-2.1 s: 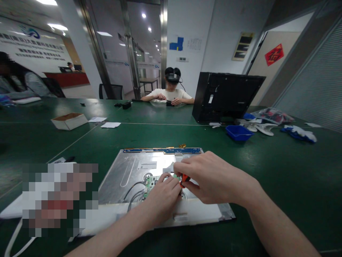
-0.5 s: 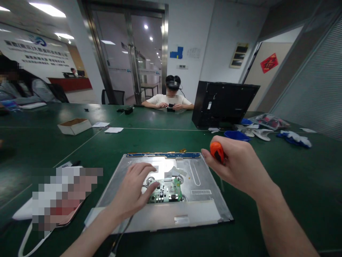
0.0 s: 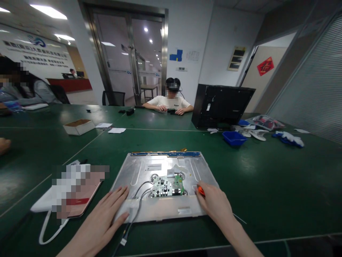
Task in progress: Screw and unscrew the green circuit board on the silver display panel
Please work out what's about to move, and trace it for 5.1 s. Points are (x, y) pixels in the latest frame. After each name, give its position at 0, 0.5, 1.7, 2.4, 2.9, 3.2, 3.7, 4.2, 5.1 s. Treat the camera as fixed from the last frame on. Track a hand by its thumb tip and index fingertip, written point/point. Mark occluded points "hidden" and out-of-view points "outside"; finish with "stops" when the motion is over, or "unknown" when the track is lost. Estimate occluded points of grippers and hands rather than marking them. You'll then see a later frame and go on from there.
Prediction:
orange-handled screwdriver: (202, 191) (210, 182) (256, 177) (260, 184) (254, 171) (250, 165) (241, 164) (259, 169) (251, 169)
silver display panel: (165, 186) (183, 185) (229, 174) (231, 173) (237, 171) (241, 170) (244, 169) (249, 167) (250, 167)
green circuit board: (168, 186) (187, 185) (235, 176) (236, 175) (242, 174) (244, 173) (242, 172) (252, 169) (249, 170)
left hand: (125, 215)/(130, 190) (145, 216)/(152, 191) (220, 201)/(210, 180) (220, 199)/(210, 179) (225, 202)/(217, 177) (220, 203)/(206, 168) (229, 202)/(213, 167) (237, 194)/(220, 166) (237, 196)/(223, 168)
right hand: (201, 189)/(199, 190) (205, 179)/(207, 183) (248, 175)/(251, 179) (253, 183)/(252, 181) unknown

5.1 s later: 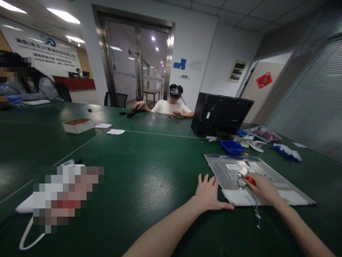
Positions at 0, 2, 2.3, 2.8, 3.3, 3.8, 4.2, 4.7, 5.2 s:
orange-handled screwdriver: (251, 181) hidden (211, 206) (142, 239) (205, 191) (207, 212) (202, 199) (195, 193) (168, 185)
silver display panel: (250, 179) hidden (233, 194) (179, 207) (160, 208) (158, 205) stops
green circuit board: (248, 182) hidden (240, 194) (188, 204) (170, 205) (162, 205) (160, 207) stops
left hand: (237, 210)/(222, 178) (199, 245)/(197, 216) (186, 218)/(185, 196) (163, 176)/(163, 173) (150, 183)/(151, 172) (145, 177)/(148, 169) (142, 175)/(145, 169) (134, 198)/(140, 191) (137, 201)/(139, 199)

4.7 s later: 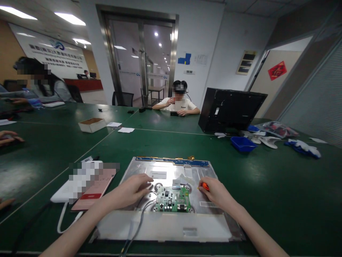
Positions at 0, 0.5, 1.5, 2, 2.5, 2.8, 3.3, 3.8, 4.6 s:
orange-handled screwdriver: (206, 187) (180, 180) (182, 174) (185, 176) (186, 198) (193, 194) (190, 182) (194, 192) (195, 186)
green circuit board: (173, 199) (173, 199) (173, 199) (173, 199) (173, 199) (173, 196) (171, 180) (173, 198) (173, 197)
left hand: (150, 190)/(155, 184) (153, 193)/(154, 191) (152, 184)/(152, 187) (161, 174)/(162, 174) (158, 180)/(160, 177) (159, 180)/(161, 177) (157, 177)/(161, 178) (160, 183)/(160, 181) (156, 209)/(166, 188)
right hand: (201, 187)/(201, 189) (177, 181)/(176, 182) (179, 174)/(176, 173) (182, 176)/(179, 174) (193, 201)/(175, 192) (192, 198)/(179, 194) (184, 181)/(184, 183) (193, 204)/(180, 191) (189, 201)/(181, 181)

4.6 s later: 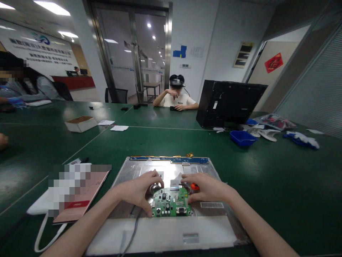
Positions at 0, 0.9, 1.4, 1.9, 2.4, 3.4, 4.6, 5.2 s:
orange-handled screwdriver: (195, 187) (192, 175) (193, 171) (196, 152) (192, 165) (191, 165) (160, 158) (160, 161)
left hand: (151, 216)/(163, 190) (157, 168)/(160, 165) (159, 164)/(162, 162) (155, 165)/(157, 167) (156, 172)/(156, 174) (159, 184)/(160, 184) stops
right hand: (189, 205)/(179, 182) (191, 175)/(186, 167) (192, 170)/(187, 164) (205, 139)/(192, 147) (195, 149)/(188, 160) (195, 150)/(189, 158) (157, 163)/(157, 154) (157, 165)/(156, 158)

